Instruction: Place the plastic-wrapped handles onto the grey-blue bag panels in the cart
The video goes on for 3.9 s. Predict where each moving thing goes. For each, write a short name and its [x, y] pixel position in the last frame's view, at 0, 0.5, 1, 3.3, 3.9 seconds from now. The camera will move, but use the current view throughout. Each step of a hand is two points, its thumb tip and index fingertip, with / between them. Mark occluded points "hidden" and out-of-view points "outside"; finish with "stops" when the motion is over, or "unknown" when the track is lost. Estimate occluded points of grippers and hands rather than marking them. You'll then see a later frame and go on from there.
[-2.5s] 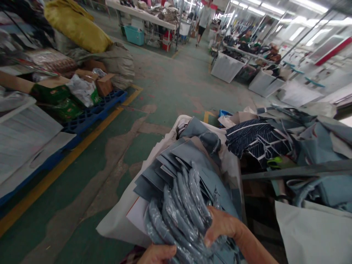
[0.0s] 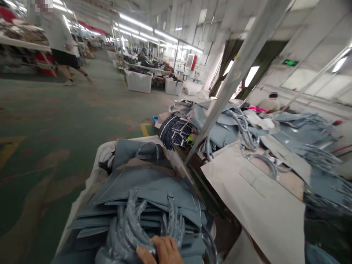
stack of grey-blue bag panels with plastic-wrapped handles: [140, 220] [195, 208] outside hidden hidden

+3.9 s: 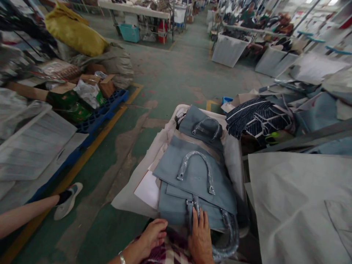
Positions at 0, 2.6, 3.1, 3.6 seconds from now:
grey-blue bag panel with plastic-wrapped handle: [194, 173] [194, 173] [196, 151] [193, 179]
right hand: [196, 235]/[193, 210] [195, 154]/[192, 149] [202, 157]/[203, 154] [194, 191]/[197, 185]

